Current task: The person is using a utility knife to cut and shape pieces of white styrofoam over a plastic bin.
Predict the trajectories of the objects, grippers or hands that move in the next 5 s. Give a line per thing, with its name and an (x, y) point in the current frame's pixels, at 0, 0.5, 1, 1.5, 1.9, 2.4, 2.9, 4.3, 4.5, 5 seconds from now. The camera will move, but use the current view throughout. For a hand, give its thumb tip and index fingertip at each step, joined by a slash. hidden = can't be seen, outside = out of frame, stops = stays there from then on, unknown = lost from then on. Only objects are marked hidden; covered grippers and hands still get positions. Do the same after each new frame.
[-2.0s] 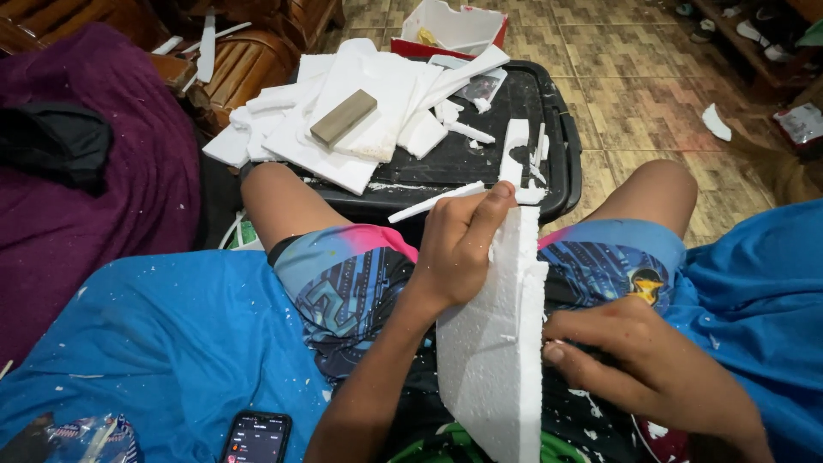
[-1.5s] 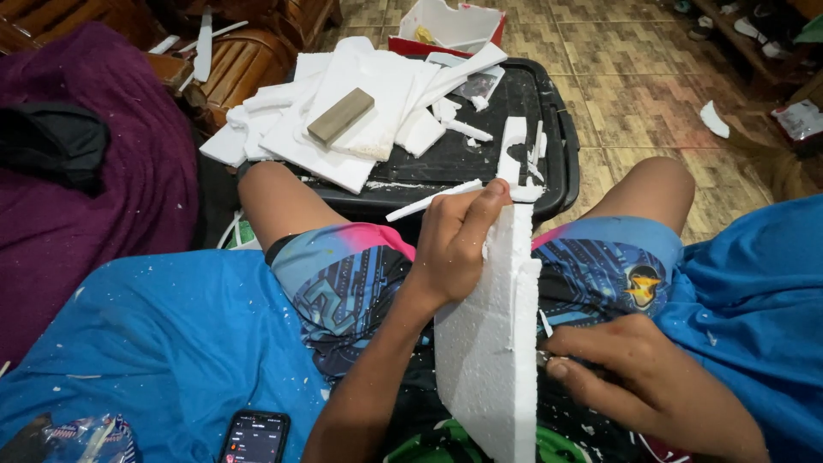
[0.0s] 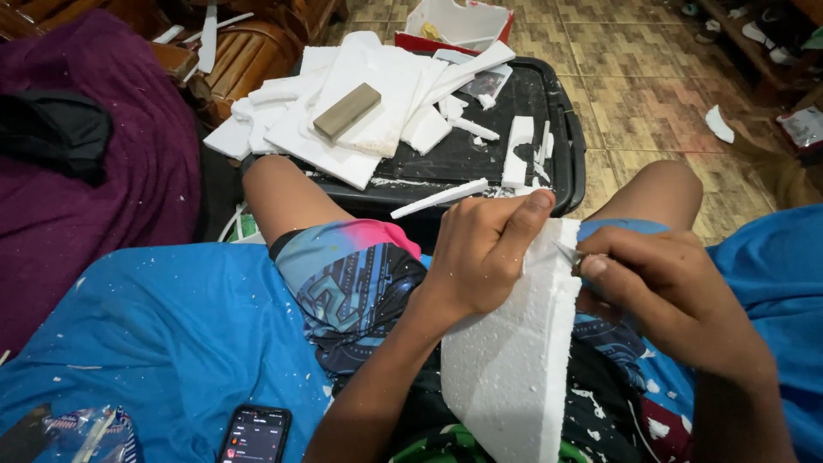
white styrofoam slab: (512, 345) (509, 340) (506, 338) (504, 338) (484, 320) (508, 345) (504, 340) (503, 338) (510, 341) (498, 330)
utility knife: (576, 261) (564, 352) (558, 374) (561, 386) (594, 410) (570, 272) (557, 378) (601, 268) (574, 257) (554, 393)
left hand: (543, 196)/(501, 246) (534, 191)/(496, 239) (526, 188)/(488, 236) (520, 185)/(482, 232) (475, 171)/(464, 228) (534, 195)/(495, 242) (521, 185)/(482, 235) (519, 186)/(485, 237) (533, 193)/(496, 246) (502, 180)/(466, 232)
right hand: (583, 261)/(589, 292) (558, 356)/(594, 381) (555, 378)/(565, 403) (558, 394)/(585, 418) (600, 410)/(609, 435) (575, 284)/(569, 301) (552, 382)/(532, 398) (610, 272)/(611, 313) (578, 265)/(576, 293) (539, 395)/(569, 418)

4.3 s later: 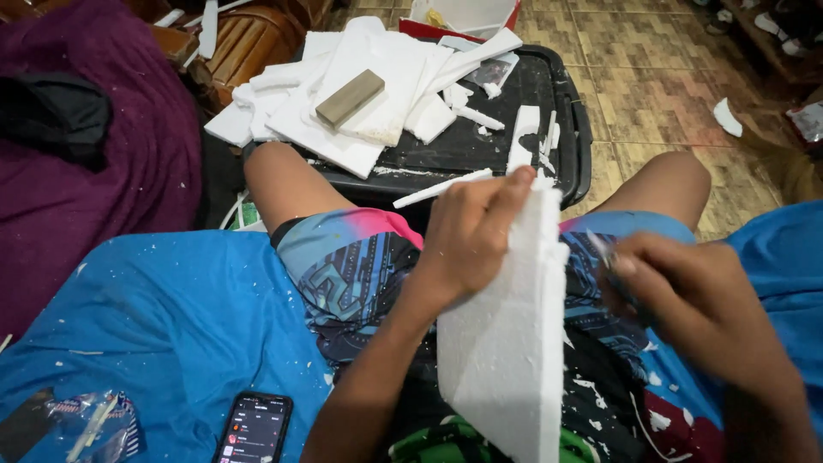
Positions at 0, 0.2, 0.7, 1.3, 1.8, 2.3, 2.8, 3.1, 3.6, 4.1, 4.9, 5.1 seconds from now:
white styrofoam slab: (505, 328) (513, 331) (501, 320) (497, 313) (493, 307) (485, 309) (489, 313) (484, 307) (486, 302) (459, 287) (471, 295) (469, 301)
utility knife: (607, 258) (580, 247) (556, 384) (559, 406) (565, 408) (598, 267) (555, 315) (544, 384) (549, 390) (621, 381) (634, 261) (600, 215)
thin styrofoam strip: hidden hidden hidden hidden hidden hidden hidden hidden hidden hidden (651, 169) (635, 150)
left hand: (525, 173)/(490, 226) (540, 180)/(501, 234) (508, 167)/(470, 220) (502, 164)/(467, 221) (491, 158)/(458, 213) (479, 160)/(468, 222) (491, 164)/(462, 216) (483, 158)/(453, 212) (485, 160)/(457, 212) (437, 155)/(423, 206) (440, 159)/(425, 223) (444, 160)/(430, 218)
right hand: (616, 263)/(615, 305) (584, 255)/(581, 284) (541, 385)/(571, 409) (553, 410)/(575, 434) (559, 410)/(592, 436) (610, 275)/(614, 318) (553, 315)/(560, 357) (534, 383)/(552, 417) (541, 389)/(558, 424) (653, 379)/(640, 403) (603, 269)/(602, 267) (575, 219)/(587, 210)

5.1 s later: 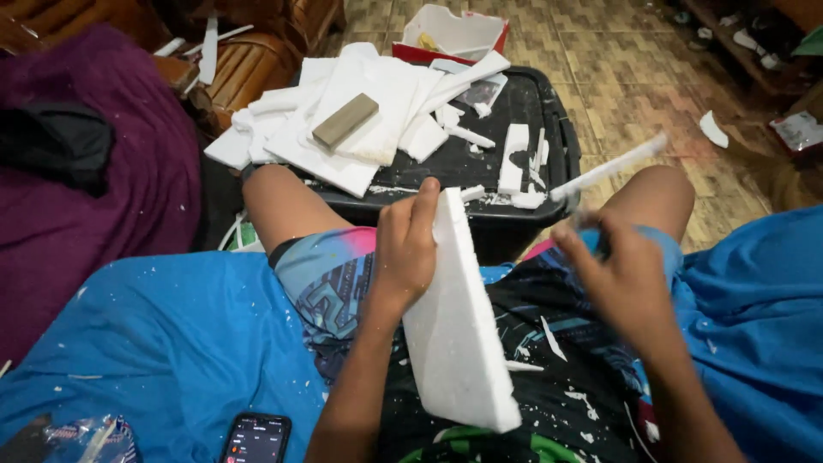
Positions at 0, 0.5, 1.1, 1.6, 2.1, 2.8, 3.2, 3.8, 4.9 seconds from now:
white styrofoam slab: (459, 315) (480, 345) (484, 353) stops
utility knife: (583, 229) (531, 230) (546, 239) (545, 245) (553, 251) (550, 271) (546, 254) (547, 269) (596, 268)
thin styrofoam strip: (610, 167) (603, 215) stops
left hand: (430, 181)/(419, 236) (490, 210)/(495, 254) (507, 219)/(486, 269) (509, 225)/(486, 270) (513, 228)/(492, 272) (504, 223)/(496, 274) (507, 228)/(486, 272) (500, 223)/(484, 275) (507, 222)/(486, 271)
right hand: (559, 233)/(571, 224) (534, 225)/(547, 283) (552, 236)/(560, 286) (555, 245)/(571, 297) (561, 255)/(588, 302) (564, 274)/(586, 310) (558, 260)/(580, 306) (557, 274)/(583, 313) (613, 273)/(614, 312)

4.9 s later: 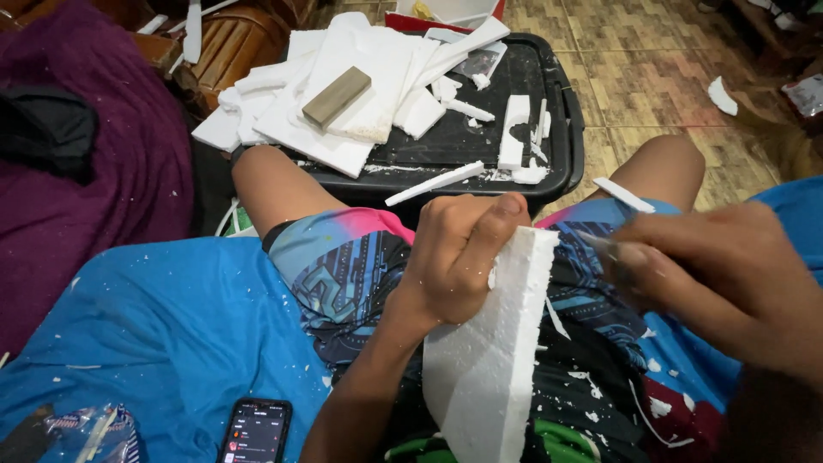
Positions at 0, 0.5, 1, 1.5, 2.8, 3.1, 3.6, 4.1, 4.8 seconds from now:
utility knife: (607, 248) (557, 235) (554, 239) (555, 263) (607, 258) (559, 238) (545, 276) (552, 304) (551, 268)
left hand: (510, 200)/(487, 255) (515, 206)/(481, 252) (513, 203)/(483, 254) (515, 204)/(478, 253) (492, 190)/(496, 246) (511, 195)/(480, 249) (508, 197)/(483, 254) (504, 197)/(485, 255) (516, 198)/(477, 251)
right hand: (627, 253)/(626, 295) (574, 245)/(585, 274) (569, 249)/(592, 285) (568, 273)/(594, 310) (625, 266)/(618, 304) (572, 252)/(588, 283) (554, 286)/(584, 316) (563, 310)/(598, 338) (559, 274)/(584, 303)

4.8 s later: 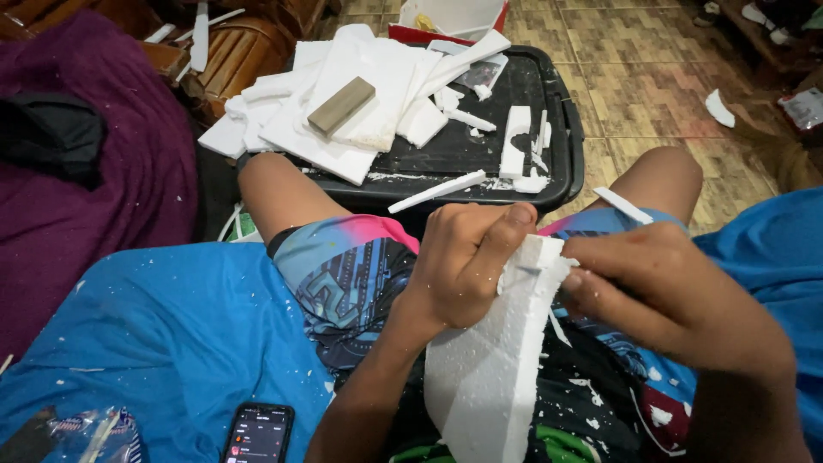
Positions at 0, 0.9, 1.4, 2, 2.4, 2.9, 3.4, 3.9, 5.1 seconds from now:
utility knife: (556, 277) (596, 245) (533, 348) (534, 304) (542, 317) (587, 292) (548, 307) (551, 333) (547, 330)
left hand: (522, 208)/(483, 259) (523, 211)/(491, 259) (495, 202)/(484, 256) (511, 207)/(481, 257) (514, 210)/(481, 260) (528, 208)/(490, 256) stops
right hand: (563, 282)/(588, 311) (611, 250)/(603, 286) (551, 352)/(574, 370) (547, 309)/(563, 330) (552, 328)/(591, 348) (603, 296)/(606, 326) (559, 315)/(572, 340) (557, 340)/(592, 363) (557, 335)/(581, 363)

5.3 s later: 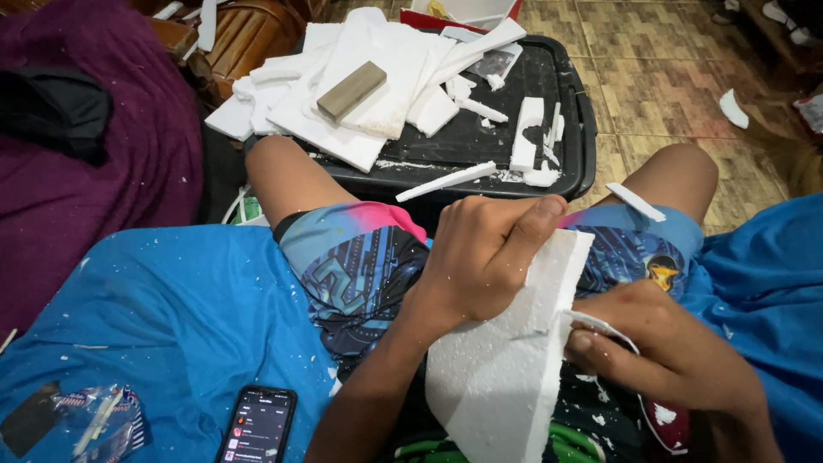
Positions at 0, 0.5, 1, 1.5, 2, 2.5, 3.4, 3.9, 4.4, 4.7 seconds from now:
white styrofoam slab: (505, 350) (480, 331) (499, 346) (497, 345) (493, 345) (487, 340) (494, 345) (482, 336) (493, 349) (486, 341)
utility knife: (564, 332) (561, 387) (556, 300) (562, 316) (549, 348) (589, 304) (551, 357) (565, 414) (553, 289) (542, 353)
left hand: (553, 200)/(511, 248) (497, 178)/(484, 234) (537, 198)/(499, 248) (538, 196)/(494, 249) (528, 194)/(484, 248) (515, 191)/(483, 253) (527, 195)/(487, 253) (505, 182)/(477, 243) (528, 196)/(487, 253) (510, 188)/(473, 245)
right hand: (568, 336)/(603, 364) (570, 389)/(601, 404) (571, 310)/(586, 344) (561, 324)/(612, 357) (552, 352)/(595, 375) (610, 315)/(619, 353) (549, 358)/(566, 398) (563, 413)/(607, 431) (564, 299)/(580, 337) (538, 357)/(559, 389)

